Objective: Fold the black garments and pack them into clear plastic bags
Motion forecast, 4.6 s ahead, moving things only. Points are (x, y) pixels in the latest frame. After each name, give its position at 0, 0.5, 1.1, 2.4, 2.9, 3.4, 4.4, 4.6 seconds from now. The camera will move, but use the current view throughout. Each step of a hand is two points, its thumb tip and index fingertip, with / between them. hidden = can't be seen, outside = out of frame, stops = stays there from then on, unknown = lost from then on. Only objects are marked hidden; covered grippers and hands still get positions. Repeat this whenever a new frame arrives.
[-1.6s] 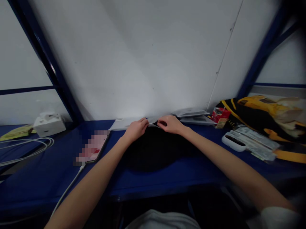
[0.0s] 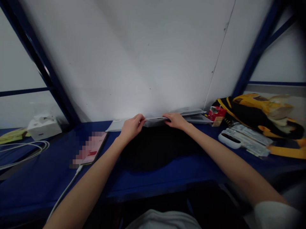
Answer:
clear plastic bag containing black garment: (156, 120) (182, 97) (190, 107) stops
black garment: (157, 146) (160, 144) (159, 150) (161, 151) (161, 152) (161, 151) (159, 149) (159, 148)
left hand: (145, 121)/(144, 122) (151, 142)/(150, 132) (145, 130)/(145, 127) (147, 140)/(146, 140) (146, 141)/(146, 139) (148, 143)/(148, 142) (127, 144)/(125, 146) (127, 144)/(124, 148)
right hand: (165, 122)/(162, 118) (193, 104)/(192, 99) (176, 114)/(173, 113) unknown

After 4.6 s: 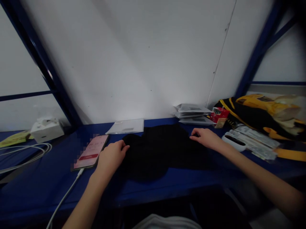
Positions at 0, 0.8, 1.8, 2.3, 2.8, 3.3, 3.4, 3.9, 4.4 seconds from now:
black garment: (160, 151) (159, 152) (170, 147) (171, 147) (171, 146) (176, 141) (174, 140) (171, 135) (163, 140)
left hand: (128, 146)/(125, 150) (126, 166)/(122, 154) (158, 142)/(156, 136) (153, 142)/(154, 137) (154, 129)/(159, 124) (175, 155)/(175, 144) (169, 154)/(171, 146) (162, 144)/(165, 143) (159, 142)/(161, 142)
right hand: (191, 137)/(192, 137) (145, 151)/(143, 140) (172, 121)/(168, 118) (174, 119)/(170, 117) (173, 129)/(169, 128) (175, 125)/(172, 125) (173, 125)/(170, 125) (172, 126)/(164, 126) (169, 149)/(161, 140)

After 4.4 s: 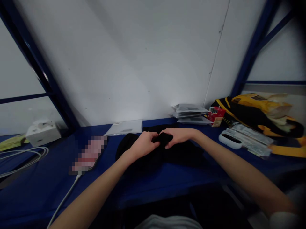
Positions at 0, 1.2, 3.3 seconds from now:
black garment: (162, 140) (171, 111) (149, 134)
clear plastic bag: (125, 127) (131, 124) (152, 125)
left hand: (157, 142)/(160, 142) (123, 124)/(122, 123) (140, 135)/(141, 136)
right hand: (168, 149)/(160, 140) (174, 110)/(174, 108) (149, 137)/(151, 130)

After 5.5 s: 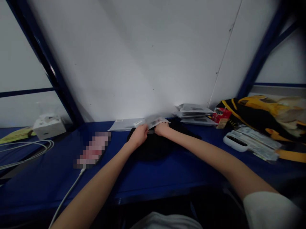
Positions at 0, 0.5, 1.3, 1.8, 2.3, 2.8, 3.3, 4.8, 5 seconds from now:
black garment: (154, 127) (155, 126) (158, 125) (159, 127) (163, 121) (165, 121) (155, 123) (191, 100) (192, 104)
clear plastic bag: (156, 121) (159, 123) (159, 122) (159, 123) (159, 122) (159, 122) (154, 122) (190, 99) (192, 103)
black garment: (157, 146) (157, 146) (157, 146) (157, 146) (157, 146) (157, 146) (157, 146) (166, 142) (167, 143)
left hand: (146, 131)/(148, 133) (146, 132)/(148, 134) (148, 132)/(149, 129) (146, 130)/(148, 132) (149, 130)/(149, 132) (150, 129)/(150, 133) (147, 125)/(147, 127) (159, 153)/(157, 136) (157, 159)/(157, 138)

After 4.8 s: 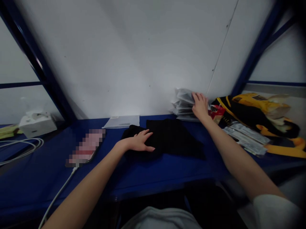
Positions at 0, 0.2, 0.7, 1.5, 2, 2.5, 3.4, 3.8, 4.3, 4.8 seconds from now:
black garment: (186, 97) (188, 101) (186, 100) (190, 102) stops
clear plastic bag: (186, 96) (187, 100) (186, 100) (190, 102) stops
black garment: (161, 139) (162, 140) (160, 147) (158, 151) (158, 150) (158, 154) (157, 154) (159, 155) (159, 152) (158, 148)
left hand: (154, 150)/(153, 133) (152, 156)/(153, 135) (150, 133)/(148, 134) (138, 131)/(141, 127) (142, 127)/(140, 125) (143, 136)/(141, 138) (125, 187)/(134, 171) (127, 168)/(128, 167) (126, 160)/(122, 164) (126, 148)/(119, 153)
right hand: (195, 105)/(193, 93) (195, 109)/(190, 100) (185, 106)/(180, 101) (176, 126)/(173, 125) (182, 123)/(179, 120) (184, 130)/(181, 133) (194, 162)/(185, 153) (201, 158)/(202, 161) (209, 166)/(205, 164) (194, 141)/(198, 144)

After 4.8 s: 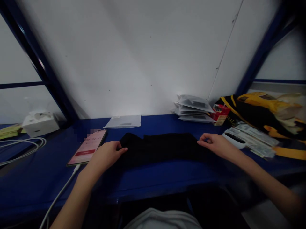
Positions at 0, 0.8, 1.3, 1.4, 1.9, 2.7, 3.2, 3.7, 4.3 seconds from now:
black garment: (160, 149) (153, 150) (157, 149) (161, 149) (169, 147) (161, 153) (168, 145) (153, 144) (152, 138)
left hand: (127, 148)/(120, 154) (125, 169)/(118, 153) (134, 149)/(129, 136) (143, 149)/(141, 134) (156, 156)/(156, 144) (130, 156)/(124, 146) (171, 165)/(180, 159) (160, 166)/(162, 152) (148, 151)/(154, 145)
right hand: (198, 142)/(201, 145) (155, 151)/(149, 138) (152, 140)/(146, 137) (159, 129)/(154, 126) (170, 126)/(165, 122) (169, 132)/(162, 130) (166, 133)/(162, 131) (165, 136)/(159, 136) (154, 153)/(152, 143)

